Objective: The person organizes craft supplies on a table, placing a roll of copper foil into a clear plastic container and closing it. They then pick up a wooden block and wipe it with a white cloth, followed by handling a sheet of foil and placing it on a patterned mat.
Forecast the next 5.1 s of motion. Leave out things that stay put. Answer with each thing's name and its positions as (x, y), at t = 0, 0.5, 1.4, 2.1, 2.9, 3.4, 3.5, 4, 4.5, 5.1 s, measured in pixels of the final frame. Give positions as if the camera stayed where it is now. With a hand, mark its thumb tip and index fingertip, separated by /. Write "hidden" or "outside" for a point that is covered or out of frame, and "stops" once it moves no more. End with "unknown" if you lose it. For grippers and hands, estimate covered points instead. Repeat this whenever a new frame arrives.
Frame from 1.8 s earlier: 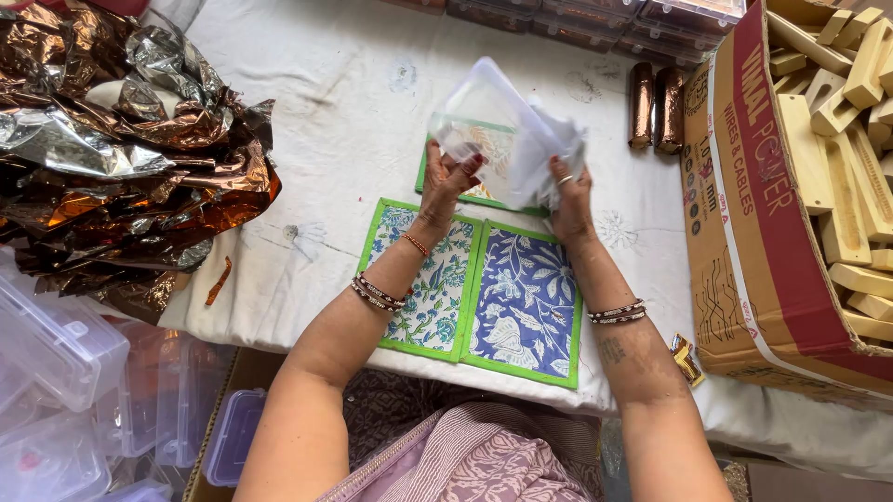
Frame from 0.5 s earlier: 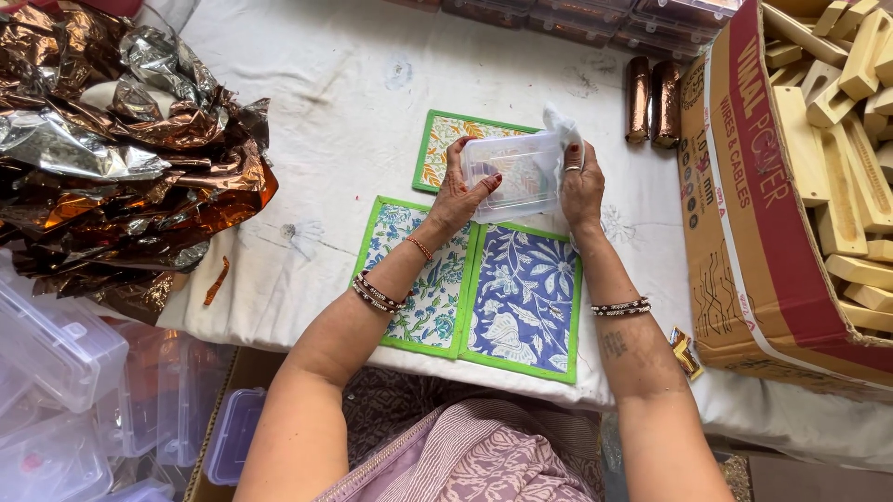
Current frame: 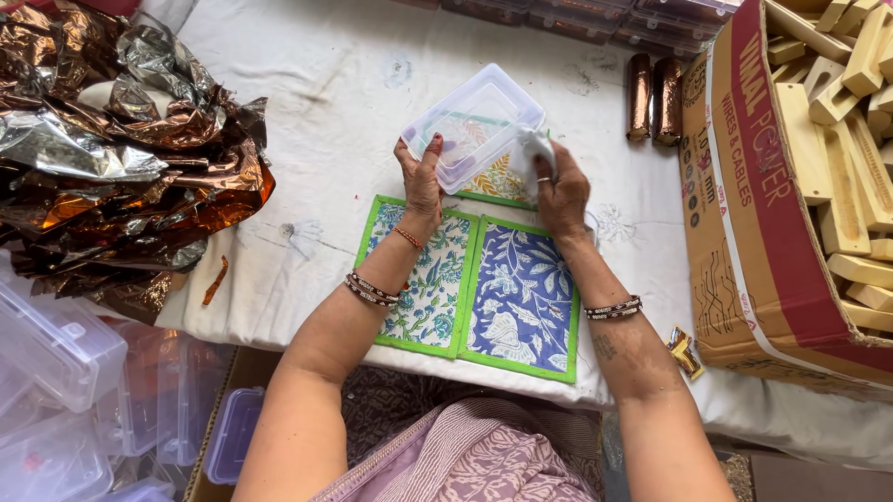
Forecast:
clear plastic hinged container: (472, 128) (471, 132) (517, 163) (477, 147) (492, 133) (512, 135) (511, 134) (509, 134) (503, 118) (501, 123)
white cloth: (537, 151) (611, 168) stops
left hand: (438, 139)/(415, 129) (439, 140)/(415, 131) (501, 192)/(453, 113) (479, 159)/(416, 115) (467, 165)/(427, 126) (499, 199)/(478, 140) (493, 196)/(475, 146) (488, 190)/(473, 140) (490, 178)/(470, 135) (482, 171)/(459, 135)
right hand: (535, 158)/(542, 141) (564, 148)/(578, 141) (568, 152)/(545, 147) (510, 177)/(524, 155) (540, 157)/(562, 131) (560, 148)/(546, 147) (560, 150)/(546, 152) (564, 149)/(554, 163) (515, 173)/(506, 178) (513, 172)/(514, 189)

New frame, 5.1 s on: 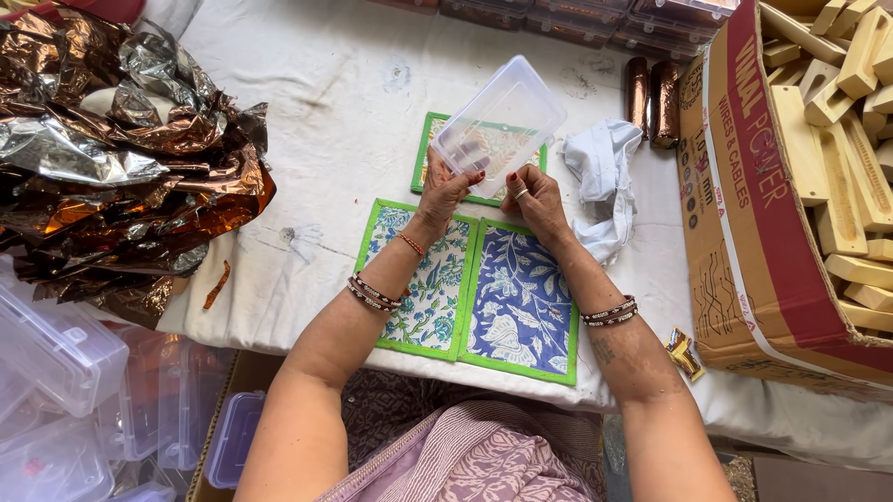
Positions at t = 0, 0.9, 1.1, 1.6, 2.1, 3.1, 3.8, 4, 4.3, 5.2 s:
clear plastic hinged container: (498, 127) (480, 160) (480, 175) (473, 171) (482, 151) (485, 158) stops
white cloth: (603, 174) (599, 164) (608, 163) (631, 218) (635, 210) stops
copper foil-wrapped block: (638, 96) (638, 96) (638, 96) (638, 96) (634, 93) (605, 114) (606, 122) (607, 126) (598, 108) (508, 181)
left hand: (480, 174)/(457, 138) (428, 135)/(432, 142) (437, 137)/(432, 142) (428, 135)/(420, 147) (450, 152)/(439, 133) (449, 148)/(439, 125) (448, 149)/(443, 124) (450, 150)/(443, 124) (448, 150)/(442, 125) (495, 199)/(495, 151)
right hand: (510, 175)/(512, 192) (574, 172)/(583, 147) (607, 186)/(595, 166) (641, 178)/(652, 173) (628, 132)/(633, 127) (610, 152)/(627, 137) (607, 164)/(626, 139) (616, 159)/(631, 140) (633, 148)/(634, 137) (572, 186)/(556, 178)

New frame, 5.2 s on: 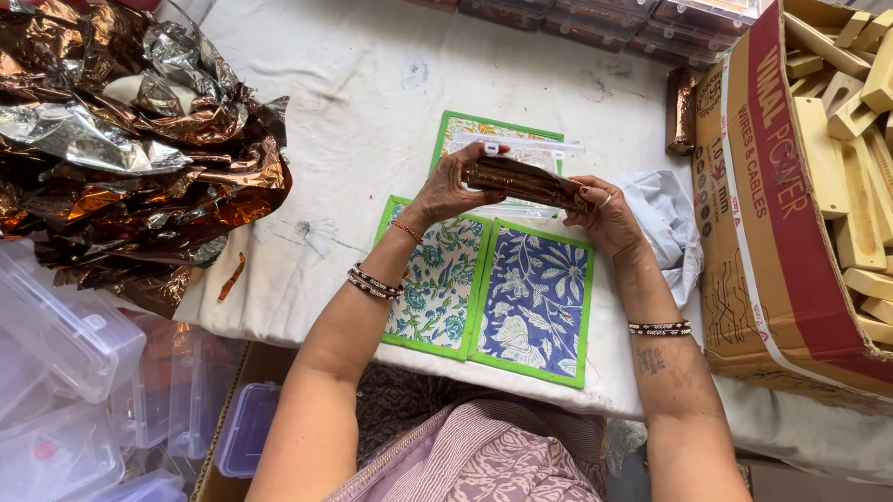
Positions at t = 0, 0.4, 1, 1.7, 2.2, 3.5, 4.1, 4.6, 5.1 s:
copper foil-wrapped block: (523, 183) (526, 178) (525, 171) (521, 173) (520, 183) (510, 194) (506, 194) (505, 210) (504, 209)
left hand: (507, 200)/(509, 151) (499, 181)/(501, 162) (495, 171)/(485, 151) (437, 135)/(435, 136) (479, 150)/(467, 114) (476, 171)/(470, 120) (477, 162)/(473, 122) (480, 155)/(475, 124) (481, 155)/(475, 124)
right hand: (586, 189)/(569, 180) (586, 178)/(572, 170) (564, 187)/(569, 161) (565, 183)/(566, 163) (558, 189)/(559, 168) (547, 217)/(543, 196) (506, 215)/(506, 189) (523, 208)/(505, 196) (514, 213)/(507, 196)

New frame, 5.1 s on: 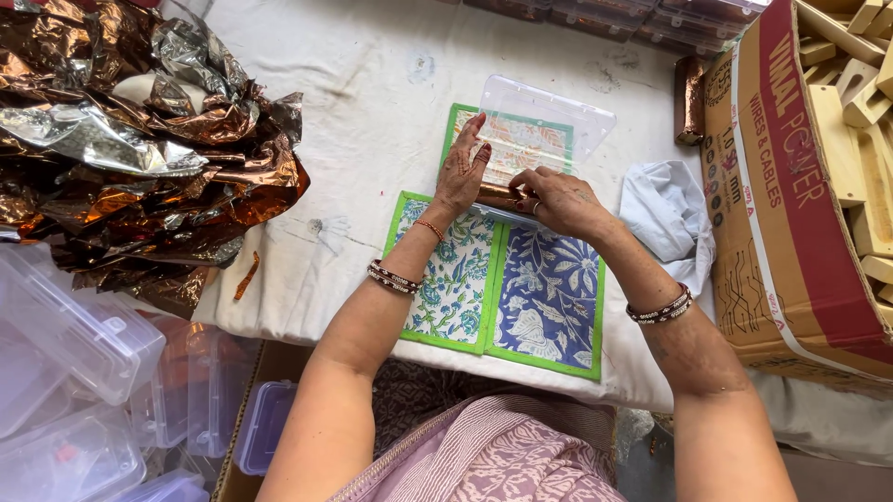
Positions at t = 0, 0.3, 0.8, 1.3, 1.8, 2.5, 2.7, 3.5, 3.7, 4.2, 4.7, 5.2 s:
clear plastic hinged container: (534, 151) (532, 155) (524, 169) (526, 178) (527, 177) (525, 180) stops
copper foil-wrapped block: (688, 100) (688, 100) (694, 89) (691, 89) (691, 93) (625, 116) (627, 114) (603, 107) (552, 130) (533, 156) stops
left hand: (489, 145)/(483, 114) (490, 144)/(482, 113) (466, 129)/(469, 121) (468, 122)/(471, 118) (468, 121)/(471, 115) (466, 123)/(493, 136) (468, 124)/(493, 135) (503, 160)/(502, 149) (508, 154)/(474, 94) (511, 178)/(509, 132) (501, 162)/(497, 142) (496, 146)/(490, 129)
right hand: (524, 203)/(516, 186) (525, 200)/(520, 181) (674, 118)/(680, 116) (663, 127)/(698, 101) (683, 127)/(690, 112) (646, 147)/(649, 133) (644, 143)/(653, 131) (639, 141)/(646, 119) (609, 152)/(603, 132) (592, 158)/(584, 145) (574, 173)/(579, 141) (576, 164)/(576, 142)

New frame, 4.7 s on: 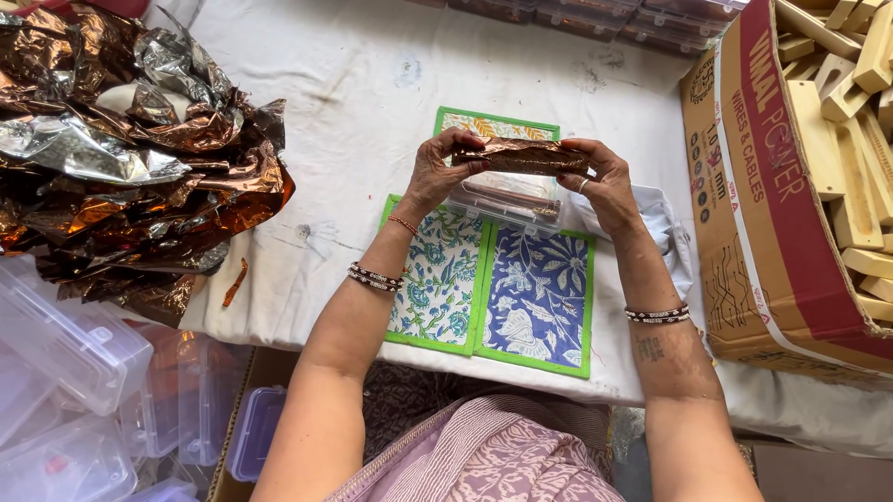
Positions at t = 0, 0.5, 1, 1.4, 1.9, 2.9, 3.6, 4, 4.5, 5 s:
copper foil-wrapped block: (505, 199) (505, 199) (513, 208) (514, 213) (515, 216) (513, 216) (510, 216) (510, 218) (514, 219) (517, 208)
copper foil-wrapped block: (519, 156) (515, 156) (575, 115) (609, 109) (517, 184) (508, 187) (504, 186) (504, 186) (515, 196) (511, 183)
left hand: (487, 168)/(482, 148) (481, 152)/(475, 135) (458, 180)/(478, 157) (471, 140)/(466, 153) (470, 139)/(468, 152) (471, 143)/(464, 141) (471, 147)/(466, 146) (465, 152)/(468, 146) (468, 163)/(474, 164) (458, 178)/(479, 164)
right hand: (559, 177)/(563, 146) (561, 168)/(561, 147) (622, 140)/(620, 127) (653, 143)/(649, 125) (569, 174)/(563, 162) (551, 171)/(555, 164) (522, 184)/(521, 177) (526, 179)/(527, 173) (613, 170)/(592, 181) (561, 170)/(561, 156)

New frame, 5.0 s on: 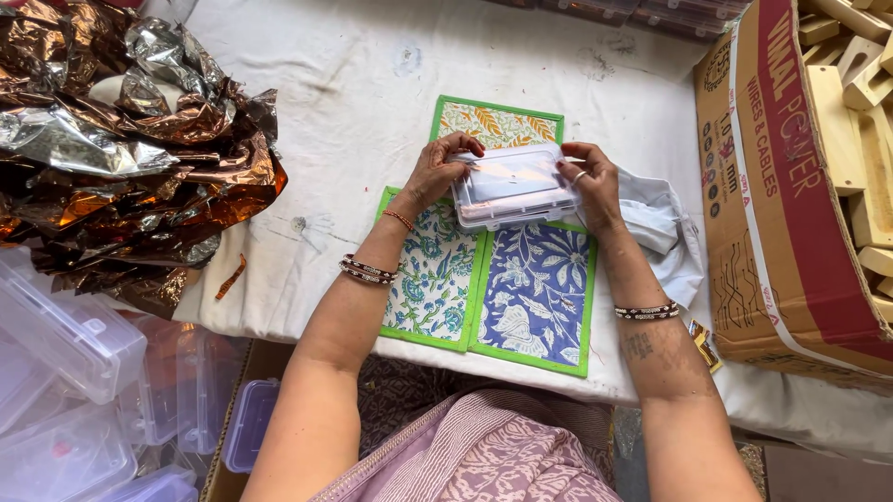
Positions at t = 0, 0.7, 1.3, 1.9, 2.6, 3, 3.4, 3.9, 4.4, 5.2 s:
clear plastic hinged container: (513, 187) (506, 175) (527, 141) (521, 142) (512, 137) (515, 137) (508, 136) (407, 63) (325, 21) outside
copper foil-wrapped block: (516, 204) (507, 193) (527, 160) (519, 157) (510, 154) (513, 154) (506, 150) hidden hidden hidden
copper foil-wrapped block: (512, 177) (504, 165) (528, 129) (522, 129) (514, 124) (517, 124) (509, 121) hidden hidden hidden
left hand: (457, 172)/(478, 158) (461, 136)/(473, 124) (497, 158)/(463, 105) (503, 188)/(491, 125) (494, 177)/(483, 118) (495, 177)/(479, 114) (478, 146)/(451, 113) (376, 64)/(356, 52) (295, 18)/(275, 32) (349, 17)/outside
right hand: (563, 163)/(564, 149) (560, 167)/(559, 138) (569, 158)/(594, 121) (568, 153)/(585, 121) (555, 162)/(583, 120) (560, 156)/(578, 124) (552, 157)/(576, 122) (535, 174)/(539, 150) (533, 173)/(529, 162) (519, 156)/(514, 153)

